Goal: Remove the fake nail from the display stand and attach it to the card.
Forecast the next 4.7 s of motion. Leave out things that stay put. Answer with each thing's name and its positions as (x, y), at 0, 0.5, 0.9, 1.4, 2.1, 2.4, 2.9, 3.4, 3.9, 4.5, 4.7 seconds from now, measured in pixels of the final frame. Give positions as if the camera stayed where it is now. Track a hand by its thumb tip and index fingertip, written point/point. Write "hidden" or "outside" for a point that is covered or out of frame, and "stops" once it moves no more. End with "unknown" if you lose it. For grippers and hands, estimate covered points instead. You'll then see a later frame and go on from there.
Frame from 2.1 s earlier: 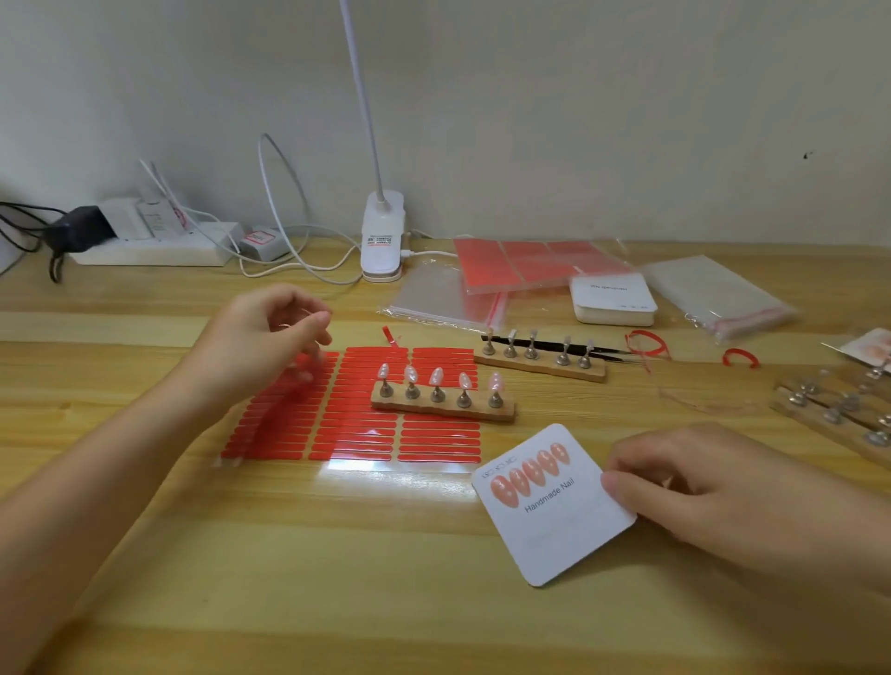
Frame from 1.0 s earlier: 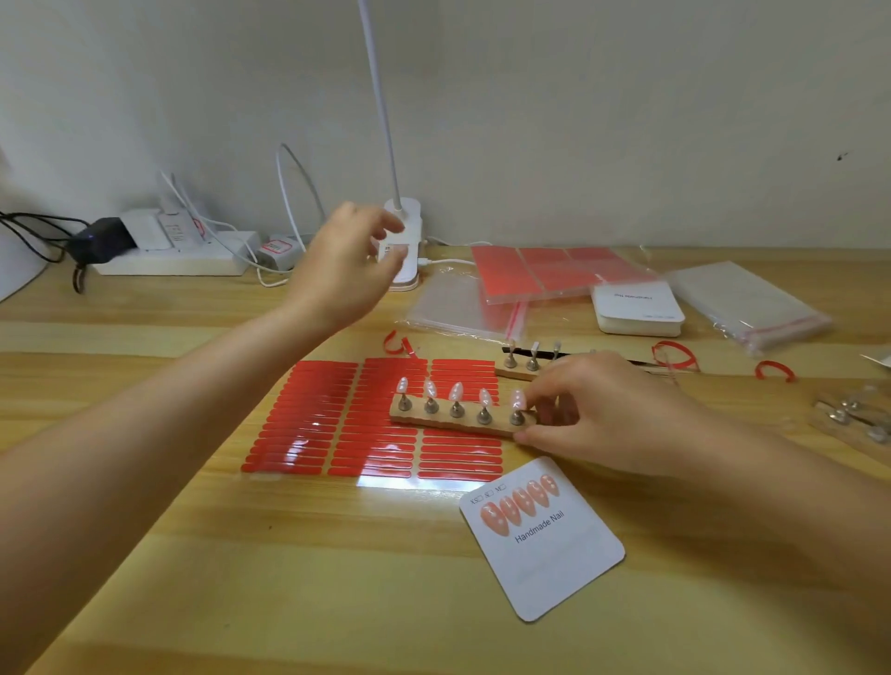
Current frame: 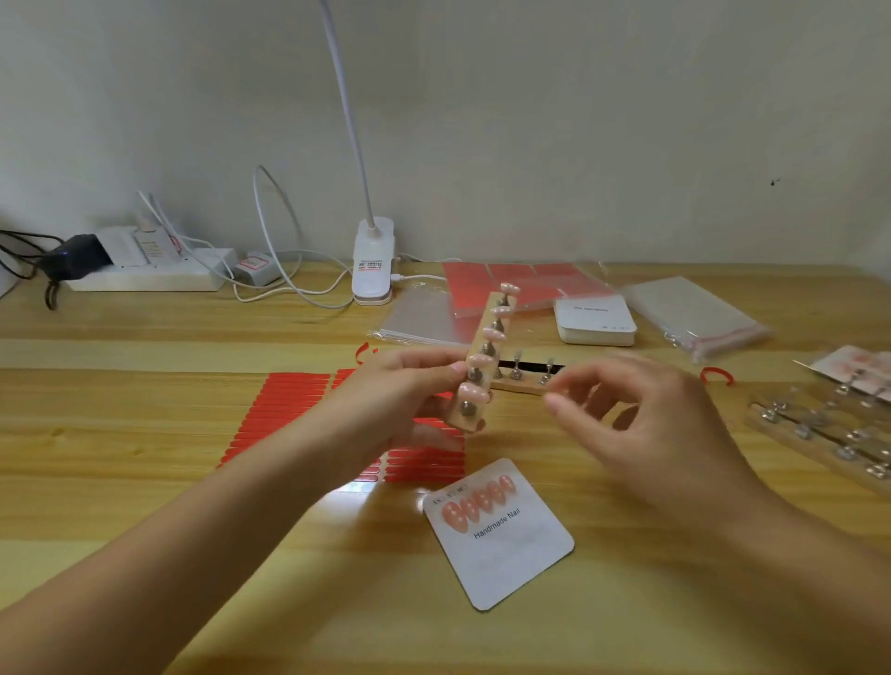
white Handmade Nail card: (498, 533) (498, 533) (498, 533) (498, 533) (507, 514) (537, 511) (524, 478) stops
wooden nail display stand: (483, 362) (518, 434) (528, 427) (528, 417) stops
sheet of red adhesive strips: (334, 418) (334, 418) (334, 418) (332, 425) (293, 419) stops
left hand: (473, 371)/(501, 367) (495, 410)/(522, 418) (496, 374)/(517, 401) (358, 426)/(388, 394) (498, 652)/(508, 641) (476, 535)/(475, 549) (476, 538)/(482, 525) (463, 434)/(464, 435) (477, 398)/(481, 402) (475, 405)/(497, 400) (481, 406)/(498, 402)
right hand: (537, 402)/(542, 395) (559, 438)/(549, 387) (568, 446)/(549, 418) (557, 432)/(551, 408) (571, 420)/(558, 396) (559, 468)/(550, 459) (529, 437)/(500, 428) (534, 399)/(521, 389) (462, 387)/(464, 381) (480, 418)/(477, 403) (474, 374)/(471, 381)

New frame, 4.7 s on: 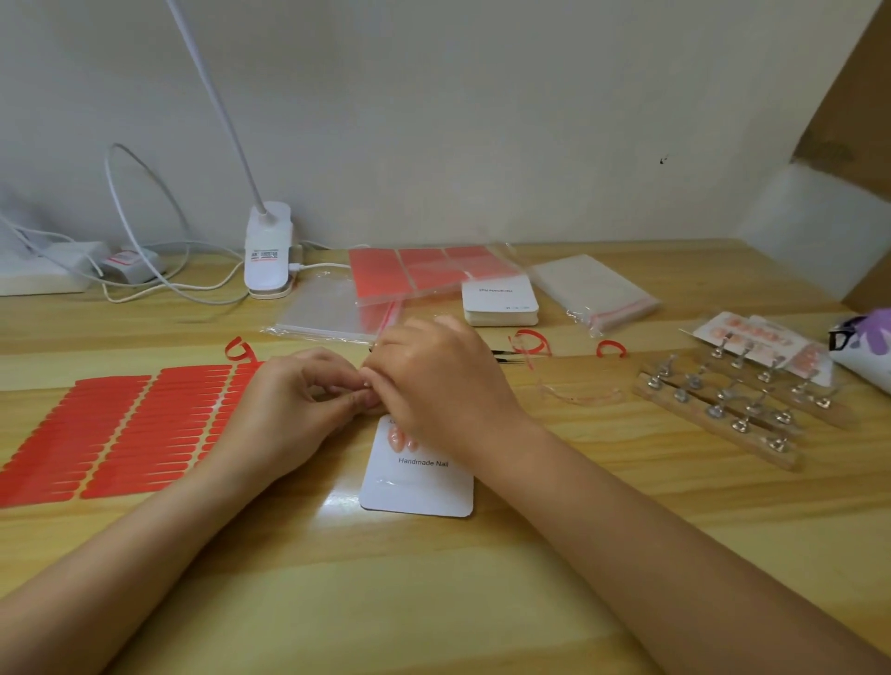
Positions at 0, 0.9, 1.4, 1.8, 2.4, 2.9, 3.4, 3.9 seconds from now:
large pink fake nail: (376, 389) (436, 438) (429, 429) (386, 469) (381, 481) (386, 482) (389, 484) (393, 487)
left hand: (375, 399)/(385, 393) (362, 462)/(375, 454) (363, 488)/(389, 482) (372, 495)/(389, 476) (383, 503)/(390, 479) stops
right hand: (361, 365)/(364, 373) (446, 433)/(449, 448) (448, 432)/(432, 421) (398, 476)/(385, 455) (391, 481)/(386, 480) (389, 486)/(387, 484) (396, 487)/(397, 490) (409, 473)/(382, 470)

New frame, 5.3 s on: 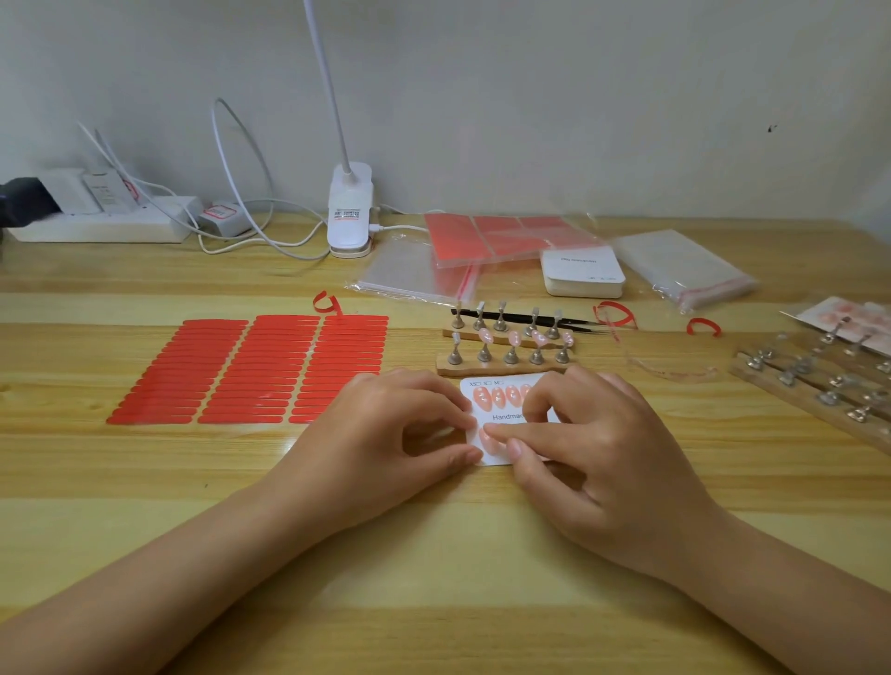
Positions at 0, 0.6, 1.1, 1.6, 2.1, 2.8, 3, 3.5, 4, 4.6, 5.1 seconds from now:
pink fake nail: (486, 335) (486, 335) (486, 333) (485, 335) (487, 331) (526, 378) (516, 403) (505, 431) (503, 433) (507, 437) (507, 440)
left hand: (482, 453)/(480, 430) (476, 421)/(478, 420) (498, 353)/(497, 303) (489, 349)/(494, 312) (498, 349)/(495, 313) (483, 387)/(492, 369) (502, 438)/(497, 421) (504, 447)/(497, 434) stops
right hand: (510, 430)/(493, 442) (510, 400)/(498, 394) (490, 330)/(489, 320) (492, 336)/(493, 330) (482, 316)/(478, 331) (530, 384)/(516, 371) (518, 405)/(507, 402) (520, 425)/(515, 433) (514, 431)/(506, 436) (515, 424)/(513, 453) (514, 432)/(516, 460)

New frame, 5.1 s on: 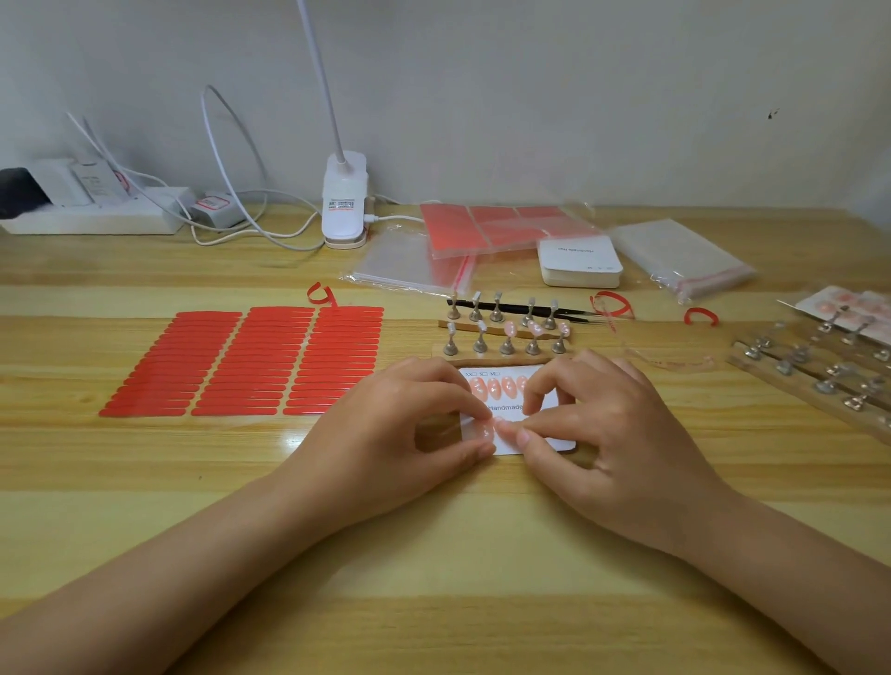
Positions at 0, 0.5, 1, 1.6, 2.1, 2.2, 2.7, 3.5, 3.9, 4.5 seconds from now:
pink fake nail: (510, 328) (510, 328) (510, 328) (511, 329) (525, 290) (525, 291) (521, 417) (519, 429) stops
left hand: (497, 442)/(498, 419) (497, 445)/(495, 402) (514, 432)/(506, 395) (511, 343)/(520, 302) (515, 345)/(519, 304) (513, 347)/(526, 300) (516, 433)/(509, 421) (514, 441)/(514, 418) (511, 444)/(519, 437) (506, 443)/(519, 439)
right hand: (509, 423)/(512, 450) (517, 417)/(508, 436) (526, 366)/(517, 376) (512, 336)/(524, 331) (524, 275)/(525, 298) (527, 282)/(520, 293) (529, 417)/(526, 426) (527, 413)/(544, 423) (546, 410)/(531, 428) (540, 420)/(547, 452)

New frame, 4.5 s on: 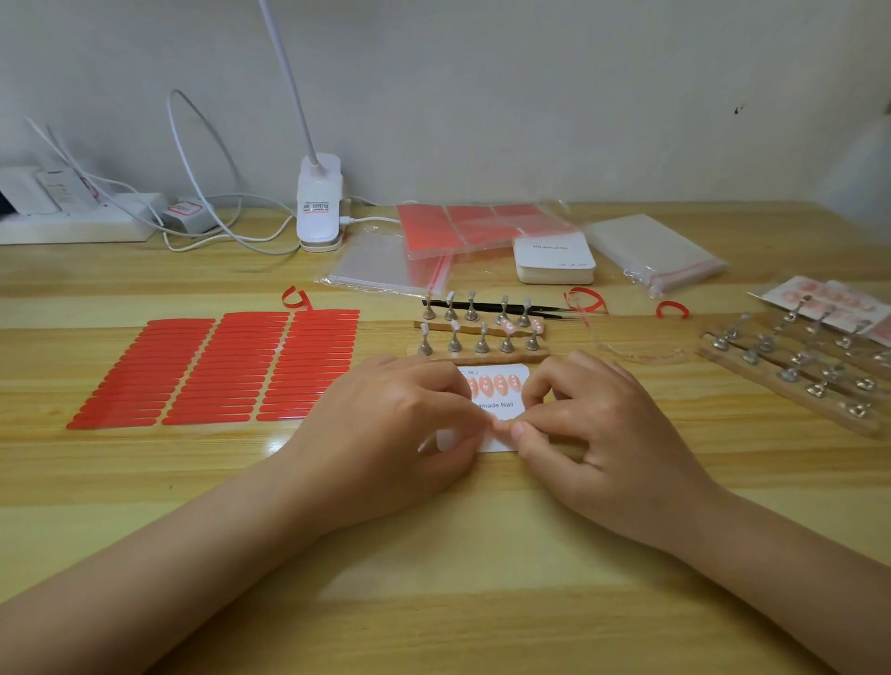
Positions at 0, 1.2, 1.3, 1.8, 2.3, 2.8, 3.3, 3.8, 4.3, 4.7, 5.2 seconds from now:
wooden nail display stand: (480, 356) (498, 357) (499, 357) (505, 355) (480, 356) stops
pink fake nail: (508, 327) (507, 325) (507, 325) (507, 303) (547, 298) (550, 303) (526, 331) (509, 394) (508, 420) (506, 425) (506, 432)
left hand: (478, 442)/(492, 437) (515, 335)/(516, 288) (517, 335)/(516, 287) (524, 339)/(517, 287) (551, 312)/(530, 298) (559, 306)/(545, 321) (545, 340)/(548, 358) (498, 424)/(493, 401) (500, 444)/(496, 426) (500, 446)/(498, 426) (506, 445)/(510, 424)
right hand: (510, 417)/(520, 448) (514, 329)/(501, 319) (512, 328)/(500, 318) (503, 293)/(502, 306) (538, 289)/(539, 310) (545, 303)/(535, 301) (533, 337)/(517, 311) (525, 393)/(511, 397) (519, 413)/(526, 428) (504, 435)/(504, 428) (508, 430)/(519, 438)

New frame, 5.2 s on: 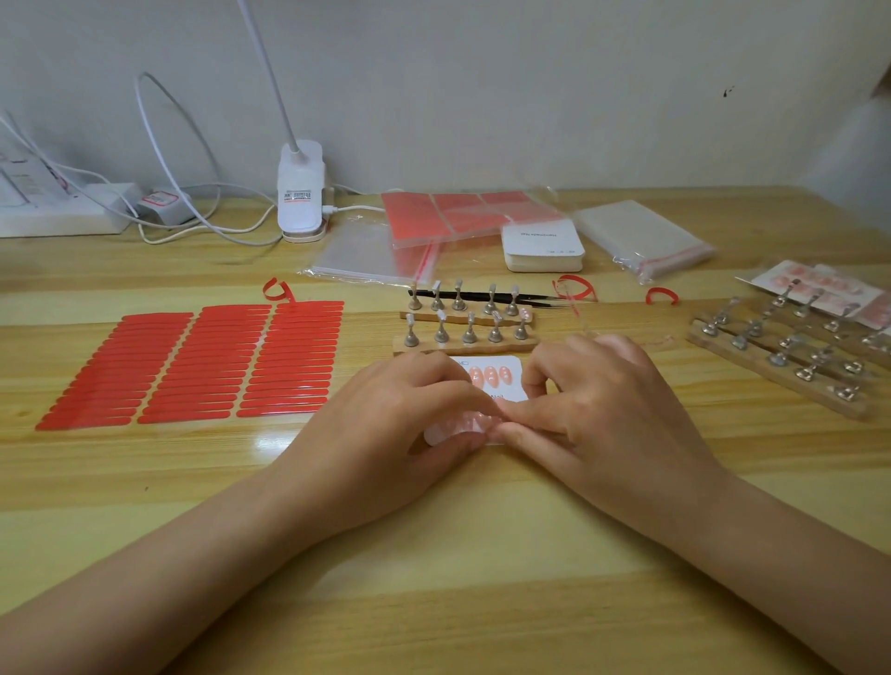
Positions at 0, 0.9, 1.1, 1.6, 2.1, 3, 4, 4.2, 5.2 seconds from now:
wooden nail display stand: (466, 347) (466, 347) (466, 347) (466, 347) (466, 347) (518, 341) (475, 342) stops
small pink fake nail: (525, 316) (525, 316) (525, 316) (525, 316) (525, 316) (522, 310) (539, 339) (516, 385) (514, 409)
left hand: (494, 436)/(498, 415) (487, 433)/(501, 419) (487, 436)/(499, 424) (482, 437)/(505, 419) (494, 429)/(515, 406) (526, 318)/(530, 282) (500, 342)/(506, 318) (504, 414)/(501, 401) (493, 441)/(501, 421)
right hand: (496, 421)/(508, 429) (533, 404)/(524, 434) (526, 411)/(526, 441) (526, 409)/(526, 440) (539, 342)/(522, 361) (525, 321)/(517, 311) (539, 347)/(522, 341) (516, 393)/(505, 385) (525, 410)/(533, 419)

